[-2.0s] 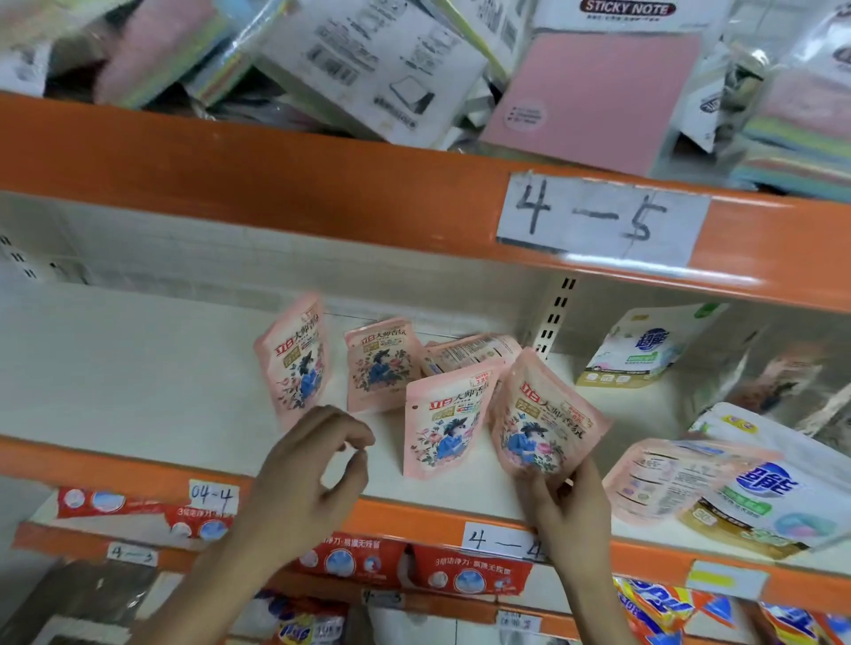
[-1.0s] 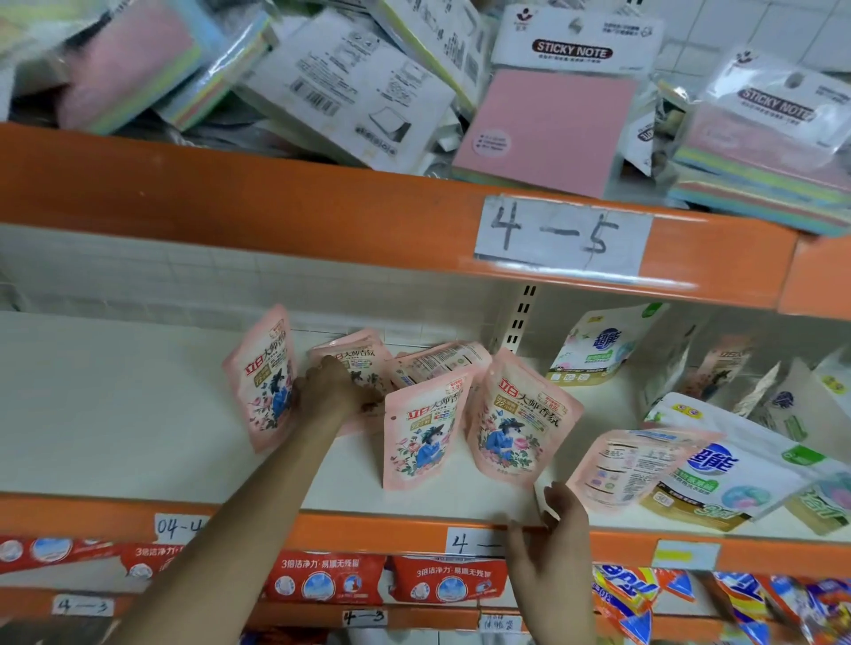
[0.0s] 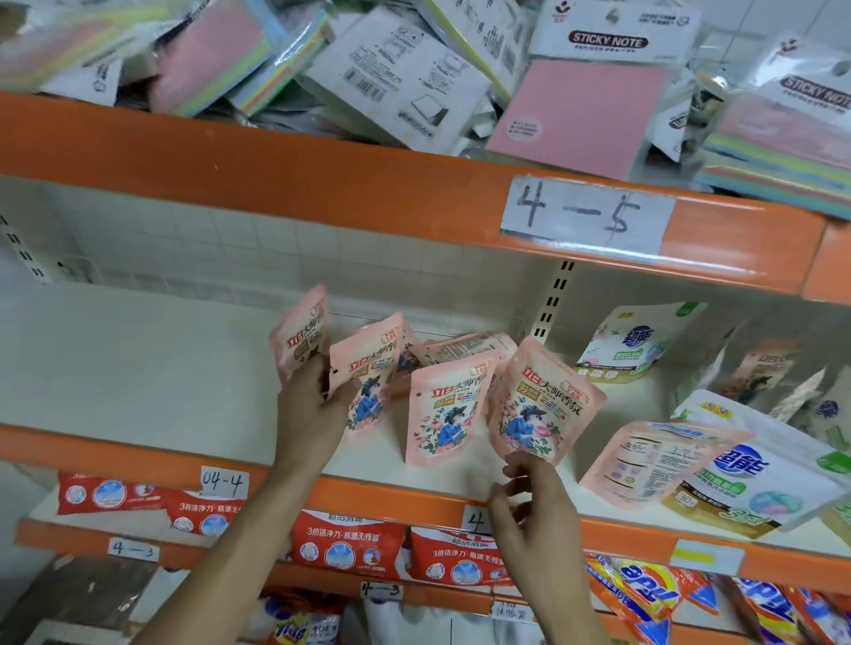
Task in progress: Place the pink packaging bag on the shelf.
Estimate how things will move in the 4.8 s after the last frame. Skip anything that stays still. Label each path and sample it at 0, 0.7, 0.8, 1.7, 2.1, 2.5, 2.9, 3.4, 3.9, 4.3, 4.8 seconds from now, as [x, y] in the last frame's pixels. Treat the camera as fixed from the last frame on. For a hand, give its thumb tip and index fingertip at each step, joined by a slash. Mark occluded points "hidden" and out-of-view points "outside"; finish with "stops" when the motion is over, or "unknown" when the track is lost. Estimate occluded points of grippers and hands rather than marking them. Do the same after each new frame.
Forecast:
pink detergent pouch: [366, 375] [335, 392] [326, 391] [303, 391] stops
pink detergent pouch: [448, 410] [440, 398] [430, 395] [349, 400] stops
pink detergent pouch: [541, 406] [541, 406] [541, 406] [541, 406] [542, 405] [517, 400] [389, 400] [384, 405] stops
left hand: [353, 379]/[348, 354] [326, 432]/[317, 424] [320, 433]/[310, 428] [316, 436]/[301, 422] [313, 444]/[299, 427] [311, 447]/[299, 431] [312, 450]/[301, 433] [319, 457]/[303, 432] [318, 460]/[307, 435] [316, 455]/[303, 430] [299, 437]/[254, 400]
right hand: [494, 488]/[498, 465] [390, 446]/[463, 393] [380, 445]/[446, 394] [535, 480]/[550, 476] [534, 472]/[560, 453] [514, 438]/[514, 437] [389, 441]/[401, 452] [437, 446]/[427, 410] [451, 383]/[457, 366] [450, 383]/[465, 368] [478, 339]/[475, 361]

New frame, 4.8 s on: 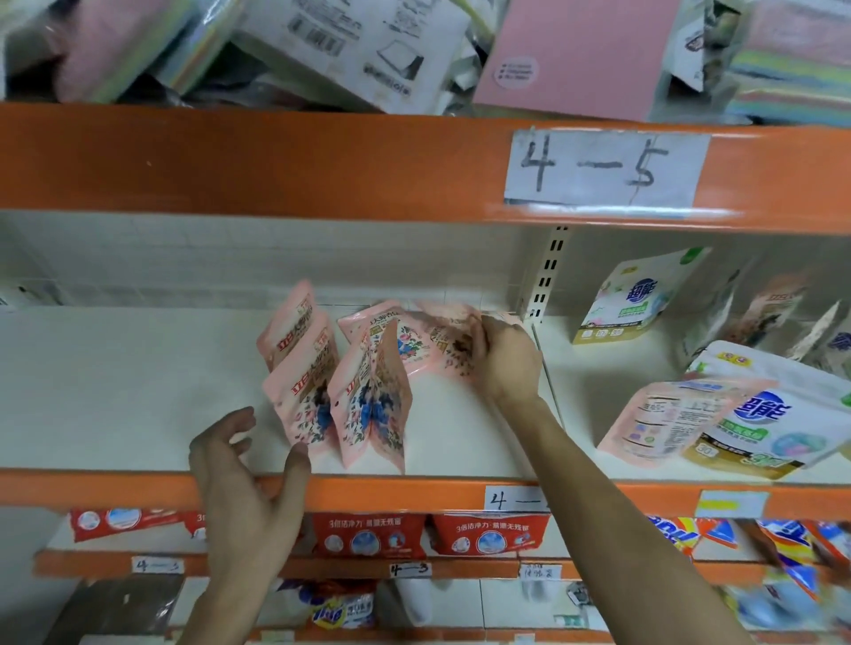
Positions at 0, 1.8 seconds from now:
pink detergent pouch: [472, 323] [567, 295]
pink detergent pouch: [449, 352] [460, 371]
left hand: [305, 444]/[251, 413] [386, 373]/[392, 347]
right hand: [478, 315]/[478, 338] [450, 378]/[469, 359]

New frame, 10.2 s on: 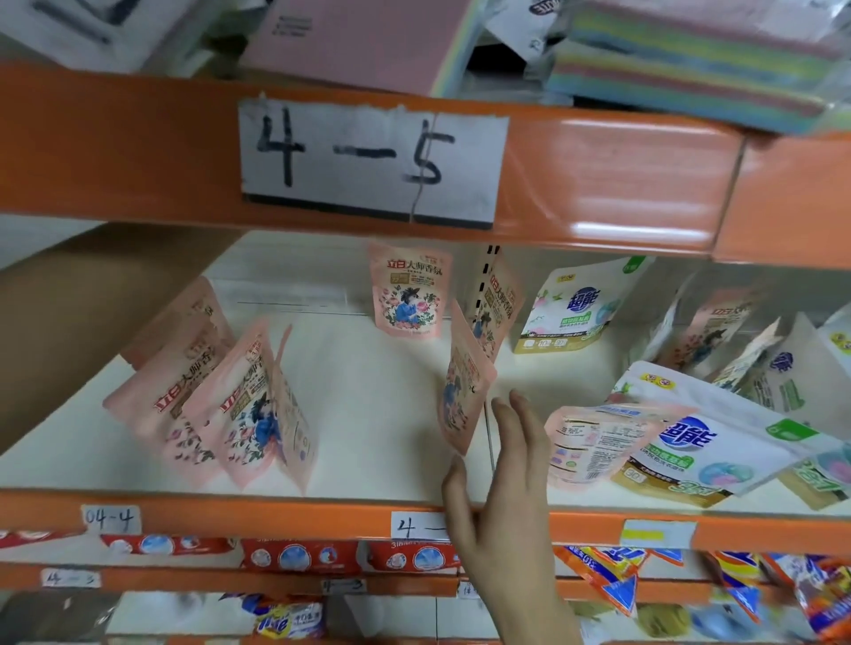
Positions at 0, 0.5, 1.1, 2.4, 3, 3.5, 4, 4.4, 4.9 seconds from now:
pink detergent pouch: [464, 379] [478, 373] [467, 359] [414, 315] [411, 306] [411, 307] [411, 307] [408, 320] [398, 322]

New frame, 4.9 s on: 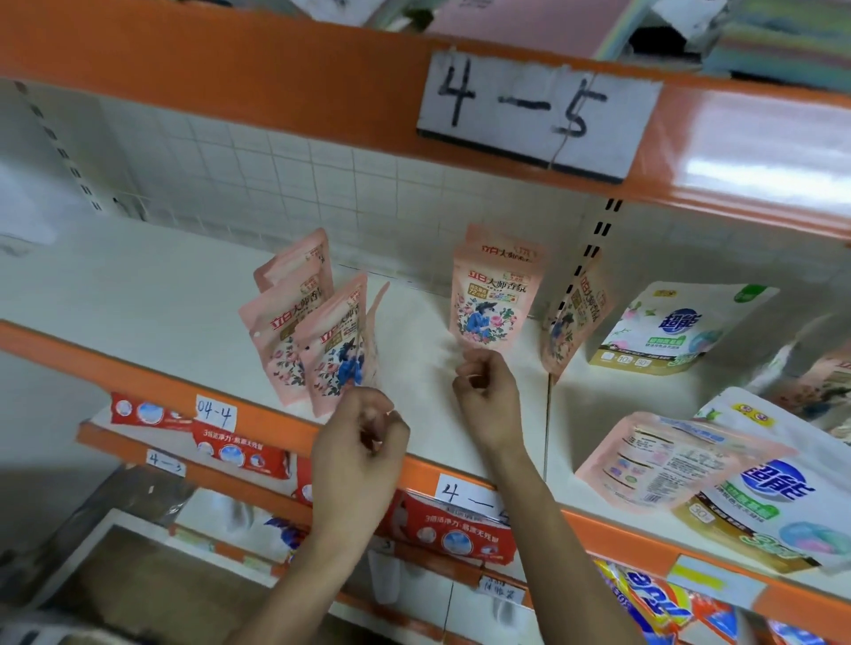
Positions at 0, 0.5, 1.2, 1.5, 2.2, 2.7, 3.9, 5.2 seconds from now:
pink detergent pouch: [334, 348] [334, 348] [334, 348] [334, 348] [334, 348] [334, 348] [334, 348] [359, 362]
pink detergent pouch: [372, 343] [371, 358] [449, 360] [449, 358] [477, 362] [483, 333] [485, 285] [485, 285]
left hand: [394, 417]/[393, 414] [371, 394]/[368, 368] [435, 428]/[451, 381] [406, 393]/[421, 369] [447, 412]/[451, 387] [449, 371]/[451, 355] [408, 415]/[414, 399] [298, 382]/[294, 362]
right hand: [464, 382]/[463, 363] [411, 400]/[393, 350] [447, 429]/[438, 376] [456, 405]/[456, 386] [492, 401]/[486, 385] [493, 383]/[489, 363] [486, 408]/[485, 397] [388, 383]/[386, 358]

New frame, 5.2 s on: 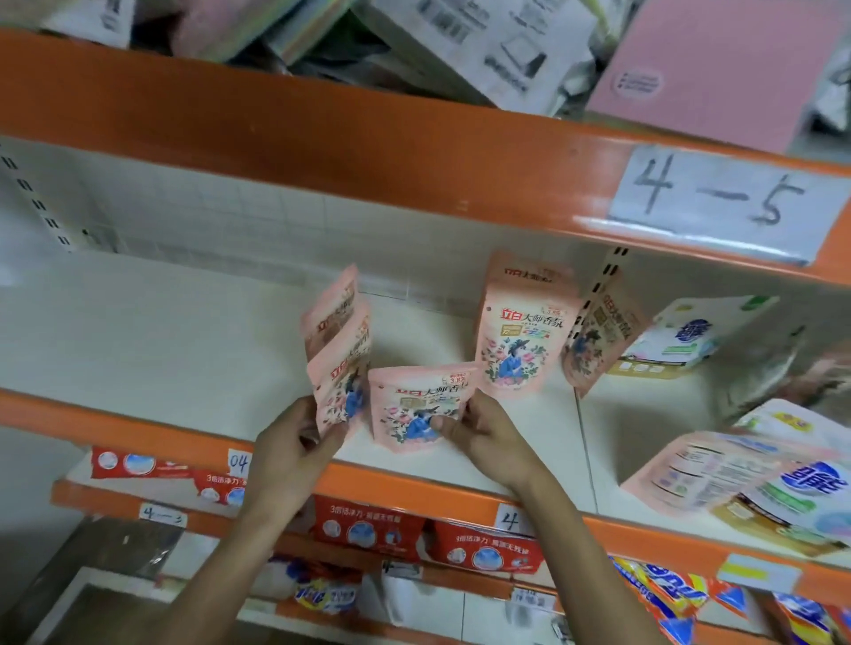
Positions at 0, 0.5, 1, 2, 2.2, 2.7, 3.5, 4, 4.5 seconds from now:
pink detergent pouch: [340, 375] [338, 374] [337, 376] [355, 397] [373, 403] [481, 426] [519, 408] [518, 400] [515, 399]
pink detergent pouch: [420, 404] [498, 391] [517, 380] [523, 369] [527, 371] [546, 348] stops
left hand: [342, 425]/[335, 404] [352, 419]/[339, 414] [355, 422]/[339, 412] [360, 437]/[353, 415] [368, 440]/[370, 422] [455, 457]/[472, 444] [503, 460]/[496, 414] [498, 441]/[489, 405] [496, 445]/[483, 410]
right hand: [437, 418]/[430, 391] [504, 406]/[502, 382] [509, 423]/[519, 393] [518, 408]/[533, 390] [518, 412]/[539, 391] [513, 472]/[521, 438] [524, 456]/[530, 429] [522, 446]/[531, 430] [544, 460]/[555, 430]

